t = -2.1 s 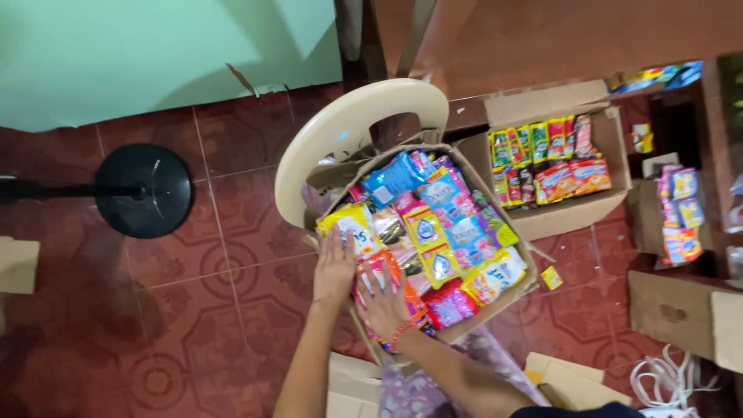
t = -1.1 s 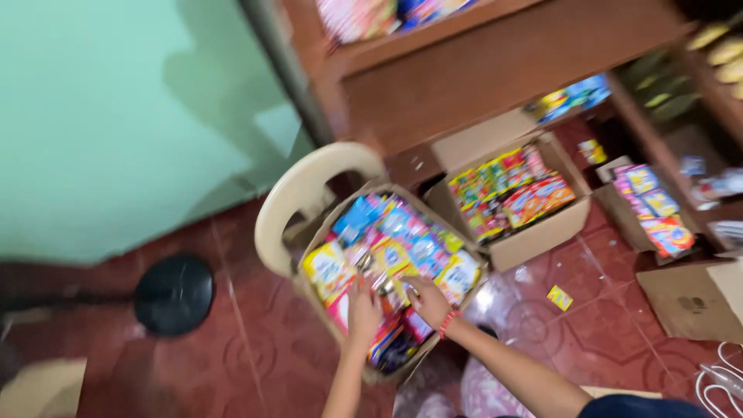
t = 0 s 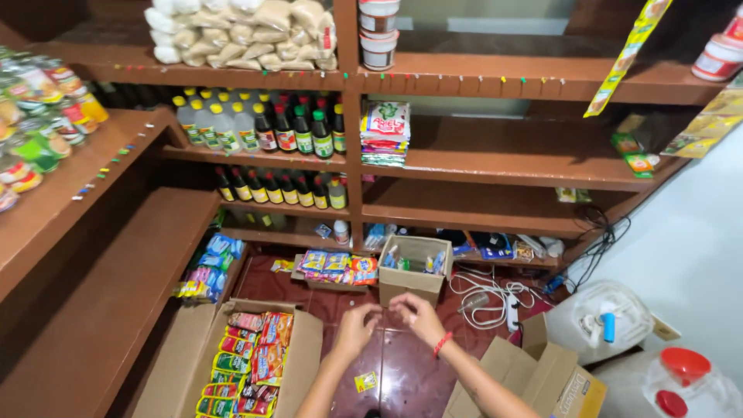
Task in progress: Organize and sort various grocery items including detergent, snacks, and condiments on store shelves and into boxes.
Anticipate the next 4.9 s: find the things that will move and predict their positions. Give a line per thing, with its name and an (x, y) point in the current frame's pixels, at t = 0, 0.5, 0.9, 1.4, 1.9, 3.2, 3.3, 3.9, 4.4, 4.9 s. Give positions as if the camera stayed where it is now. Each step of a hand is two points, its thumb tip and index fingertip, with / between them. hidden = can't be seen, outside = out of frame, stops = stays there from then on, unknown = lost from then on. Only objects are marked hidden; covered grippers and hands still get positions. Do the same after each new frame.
red and white Ariel detergent sachet strip: (387, 120) (387, 120) (387, 120) (370, 118) (386, 144) (369, 254) (359, 267) (287, 288) (272, 307) (281, 310)
left hand: (376, 320)/(379, 307) (372, 261)/(376, 255) (354, 205)/(358, 198) (359, 188)/(363, 185) (374, 138)/(372, 133) (344, 238)/(339, 233) (334, 255)/(327, 249) (273, 353)/(271, 342) (253, 342)/(253, 339) (244, 305)/(249, 304)
right hand: (397, 308)/(393, 303) (416, 247)/(412, 244) (397, 181)/(396, 176) (386, 124)/(382, 114) (401, 157)/(400, 152) (361, 213)/(361, 204) (357, 216)/(363, 198) (293, 233)/(279, 216) (266, 262)/(254, 242) (292, 241)/(280, 235)

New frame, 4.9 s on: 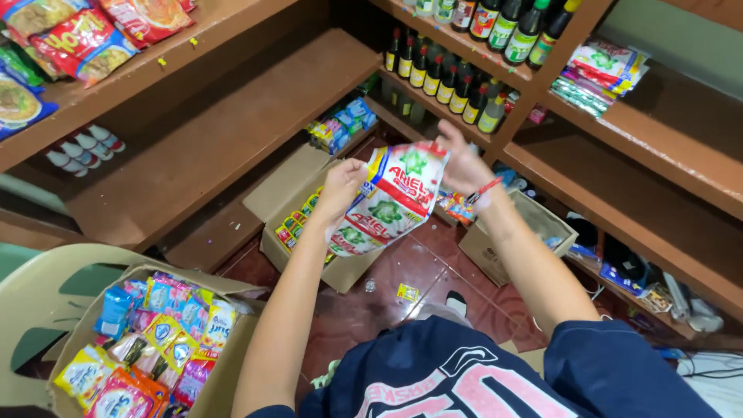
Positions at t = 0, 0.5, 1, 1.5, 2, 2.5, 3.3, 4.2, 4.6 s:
red and white Ariel detergent sachet strip: (391, 197) (394, 205) (379, 203) (375, 208) (370, 231) (285, 318) (191, 387) (177, 393) (172, 397)
left hand: (368, 172)/(372, 173) (366, 166)/(369, 164) (338, 173)/(337, 172) (371, 257)/(357, 234) (342, 275)/(337, 265) (253, 362)/(244, 346) outside/(142, 405) outside outside/(151, 416)
right hand: (445, 137)/(436, 125) (414, 193)/(419, 168) (394, 184)/(395, 178) (384, 144)/(391, 143) (407, 151)/(414, 154) (325, 237)/(332, 237) (246, 321)/(251, 320) (246, 323)/(234, 322) (222, 349)/(191, 343)

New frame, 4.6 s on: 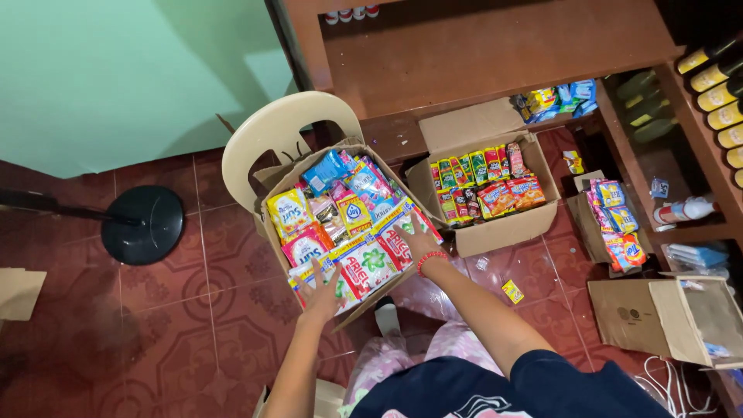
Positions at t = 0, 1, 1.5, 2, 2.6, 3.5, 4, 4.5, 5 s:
left hand: (342, 303)/(339, 264) (389, 259)/(388, 233) (617, 281)/(602, 285) outside outside outside outside outside outside
right hand: (422, 249)/(395, 226) (446, 258)/(442, 250) (653, 304)/(650, 297) outside outside outside outside outside outside

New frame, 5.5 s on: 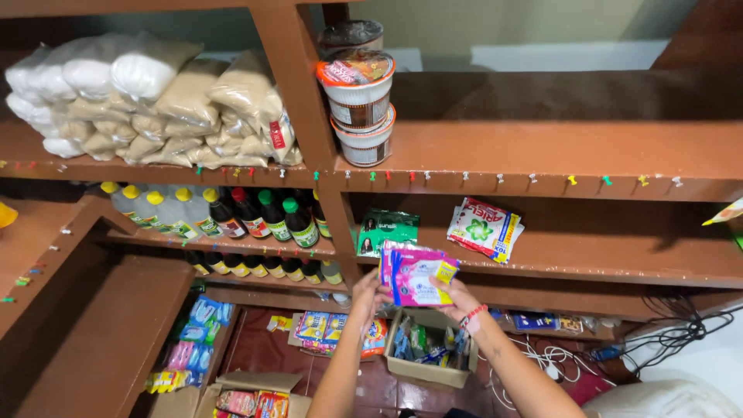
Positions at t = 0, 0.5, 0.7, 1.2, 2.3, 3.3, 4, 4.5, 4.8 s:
pink and white Head & Shoulders sachet strip: (420, 278) (413, 234) (427, 232) (461, 246) outside outside stops
pink Sunsilk sachet strip: hidden hidden hidden (417, 234) (301, 393) outside outside outside outside
left hand: (379, 279)/(383, 268) (382, 251)/(379, 235) (398, 249)/(398, 231) (436, 266)/(447, 254) outside/(305, 410) outside outside outside outside
right hand: (431, 276)/(426, 269) (426, 240)/(429, 235) (442, 242)/(443, 234) (460, 255)/(457, 247) outside/(445, 412) outside outside outside outside

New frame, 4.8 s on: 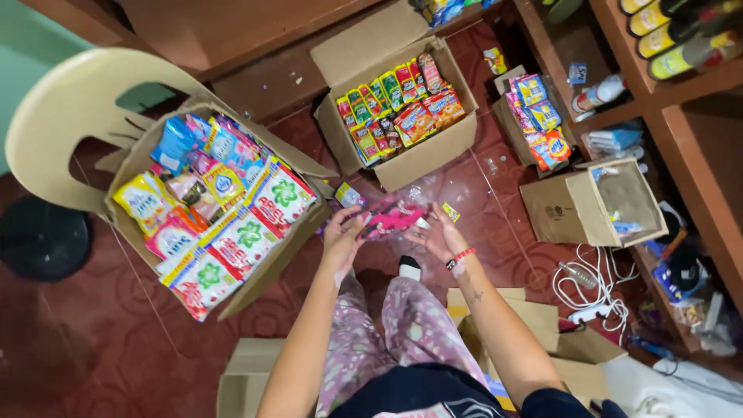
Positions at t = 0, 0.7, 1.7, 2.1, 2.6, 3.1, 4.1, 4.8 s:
pink and white Head & Shoulders sachet strip: (346, 200) (346, 200) (345, 206) (414, 261) (353, 218) (243, 297) (94, 324) (94, 323)
pink Sunsilk sachet strip: (395, 219) (392, 234) (397, 243) (395, 264) (388, 331) (351, 341) (227, 369) (258, 363)
left hand: (359, 218)/(360, 208) (346, 264)/(346, 258) (360, 237)/(366, 234) (380, 261)/(384, 255) (358, 272)/(299, 190) (250, 274)/(264, 213) (10, 287)/(19, 258) (14, 332)/outside
right hand: (432, 205)/(423, 206) (401, 233)/(404, 230) (412, 236)/(411, 230) (438, 254)/(425, 239) (349, 257)/(349, 211) (277, 249)/(285, 234) (145, 275)/(153, 265) (180, 262)/(180, 235)

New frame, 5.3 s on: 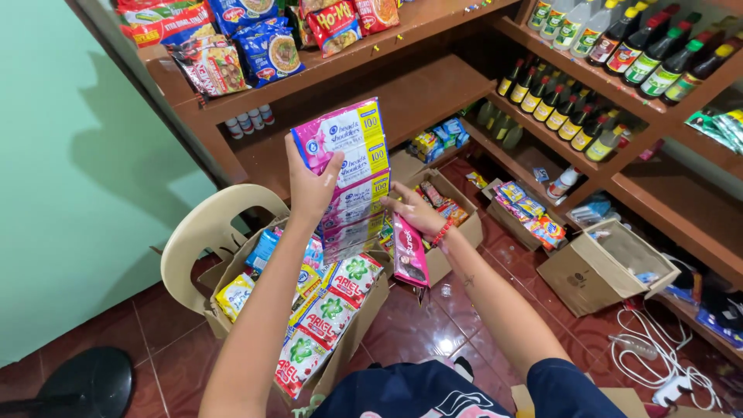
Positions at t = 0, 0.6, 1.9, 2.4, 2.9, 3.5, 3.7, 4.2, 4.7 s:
pink and white Head & Shoulders sachet strip: (346, 176) (315, 190) (324, 224) (329, 231) (276, 246) (289, 273) (279, 258) (272, 245) (272, 245)
pink Sunsilk sachet strip: (409, 250) (397, 260) (388, 252) (374, 250) (395, 282) (360, 290) (342, 277) (322, 277) (305, 281)
left hand: (343, 153)/(310, 130) (291, 154)/(243, 128) (279, 220)/(271, 227) (333, 236)/(330, 203) (264, 263)/(276, 248) (268, 309)/(270, 302) (276, 305)/(255, 293) (301, 300)/(299, 296) (276, 295)/(285, 296)
right hand: (380, 200)/(375, 189) (361, 209)/(350, 203) (351, 194)/(350, 202) (333, 203)/(334, 211) (350, 249)/(345, 261) (338, 268)/(337, 264) (318, 247)/(317, 238) (334, 246)/(329, 247) (309, 266)/(308, 249)

